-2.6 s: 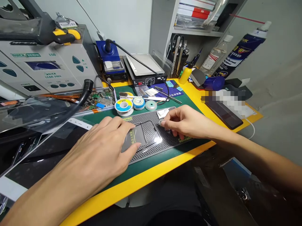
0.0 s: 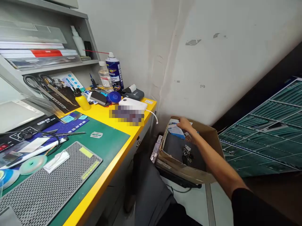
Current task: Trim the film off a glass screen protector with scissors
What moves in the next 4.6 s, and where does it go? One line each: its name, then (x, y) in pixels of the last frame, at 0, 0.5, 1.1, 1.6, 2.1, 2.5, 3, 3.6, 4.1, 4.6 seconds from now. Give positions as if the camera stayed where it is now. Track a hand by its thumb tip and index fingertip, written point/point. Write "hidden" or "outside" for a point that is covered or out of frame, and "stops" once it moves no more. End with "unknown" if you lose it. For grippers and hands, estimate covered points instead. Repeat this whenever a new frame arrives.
blue and white flat package: (176, 129) (184, 121) outside outside stops
small white wipe: (57, 161) (57, 161) hidden hidden (54, 157) (77, 139) hidden hidden hidden hidden
right hand: (170, 119)/(171, 116) (187, 110)/(187, 111) outside outside (54, 158)/(57, 153) (75, 139)/(84, 136) outside/(9, 194) outside (0, 196)/outside outside

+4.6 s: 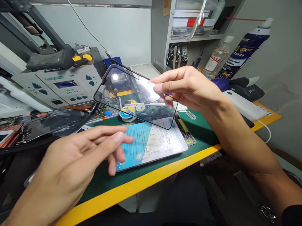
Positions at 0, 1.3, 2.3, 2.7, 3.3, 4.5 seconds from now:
black-edged glass screen protector: (136, 97) (141, 106) (134, 105) (133, 108) (132, 112) (115, 125)
left hand: (119, 138)/(122, 135) (118, 125)/(124, 129) (115, 124)/(120, 128) (114, 123)/(117, 126) (112, 123)/(115, 127) (127, 130)/(128, 132)
right hand: (154, 91)/(149, 87) (150, 90)/(145, 86) (149, 93)/(142, 89) (151, 94)/(144, 94) (151, 97)/(142, 95) (142, 108)/(131, 106)

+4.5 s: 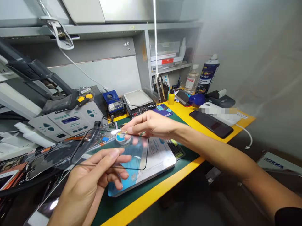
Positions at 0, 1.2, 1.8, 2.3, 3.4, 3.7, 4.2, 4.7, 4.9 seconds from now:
black-edged glass screen protector: (111, 149) (77, 141) (62, 153) (94, 167) (94, 191) (92, 199) (88, 217) (90, 225) (89, 224)
black-handled scissors: hidden (161, 70) (196, 147) (189, 161) (155, 206) (151, 205) stops
left hand: (120, 152)/(123, 154) (90, 138)/(94, 132) (84, 146)/(87, 141) (111, 162)/(107, 156) (107, 183)/(112, 173) (106, 188)/(108, 174) (110, 203)/(114, 178) (115, 208)/(121, 181) (114, 206)/(121, 181)
right hand: (131, 132)/(123, 132) (157, 60)/(159, 57) (208, 154)/(211, 151) (203, 171)/(201, 173) outside outside outside outside outside

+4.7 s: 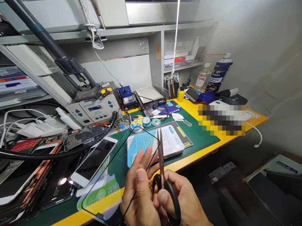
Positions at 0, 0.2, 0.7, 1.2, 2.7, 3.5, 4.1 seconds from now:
black-edged glass screen protector: (121, 176) (120, 175) (116, 169) (113, 165) (110, 165) (119, 155) (127, 151)
black-handled scissors: (162, 174) (162, 174) (162, 175) (163, 177) (190, 148) (205, 128) (202, 127)
left hand: (138, 167)/(140, 153) (138, 166)/(139, 154) (130, 162)/(135, 153) (126, 162)/(134, 154) (125, 162)/(132, 154) (133, 157)/(138, 150) (140, 156)/(146, 152)
right hand: (159, 197)/(158, 197) (158, 195)/(157, 195) (157, 196)/(161, 195) (155, 206)/(166, 199) (182, 157)/(187, 161) (200, 131)/(215, 132) (203, 131)/(214, 130)

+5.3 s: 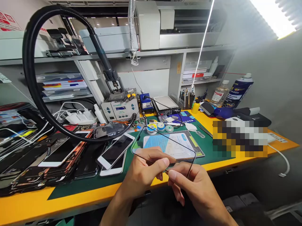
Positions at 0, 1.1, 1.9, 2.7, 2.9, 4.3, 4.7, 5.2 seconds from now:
black-edged glass screen protector: (163, 151) (156, 151) (145, 150) (152, 139) (143, 135) (136, 165) (160, 173) (155, 172)
black-handled scissors: (208, 133) (208, 133) (208, 133) (208, 133) (214, 137) (176, 137) (186, 128) (177, 134)
left hand: (170, 160)/(176, 163) (158, 157)/(166, 159) (156, 154)/(161, 154) unknown
right hand: (169, 170)/(169, 185) (165, 169)/(175, 182) (172, 164)/(175, 174) (186, 151)/(183, 158) (217, 136)/(215, 140) (166, 155)/(170, 150) (177, 145)/(182, 140) (173, 151)/(179, 148)

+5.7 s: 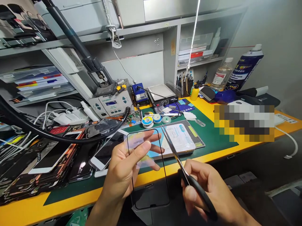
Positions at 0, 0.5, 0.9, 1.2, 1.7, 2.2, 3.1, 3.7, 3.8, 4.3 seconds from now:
black-edged glass screen protector: (148, 168) (151, 171) (153, 174) (154, 174) (154, 177) (154, 179) (156, 181) (154, 182) stops
black-handled scissors: (184, 172) (182, 174) (182, 175) (182, 175) (183, 176) (184, 177) (186, 176) stops
left hand: (150, 141)/(154, 133) (154, 143)/(157, 137) (157, 144)/(158, 138) (158, 144)/(160, 137) (158, 145)/(160, 139) (159, 146)/(161, 140) (162, 147)/(164, 142) (162, 148)/(165, 144) (163, 149)/(166, 145) (163, 150)/(167, 147)
right hand: (179, 198)/(188, 187) (176, 191)/(187, 188) (178, 192)/(187, 189) (181, 194)/(187, 189) (181, 193)/(188, 189) (180, 192)/(187, 189) (184, 191)/(191, 189) (187, 192)/(192, 190) (187, 192)/(193, 191) (187, 192)/(195, 191)

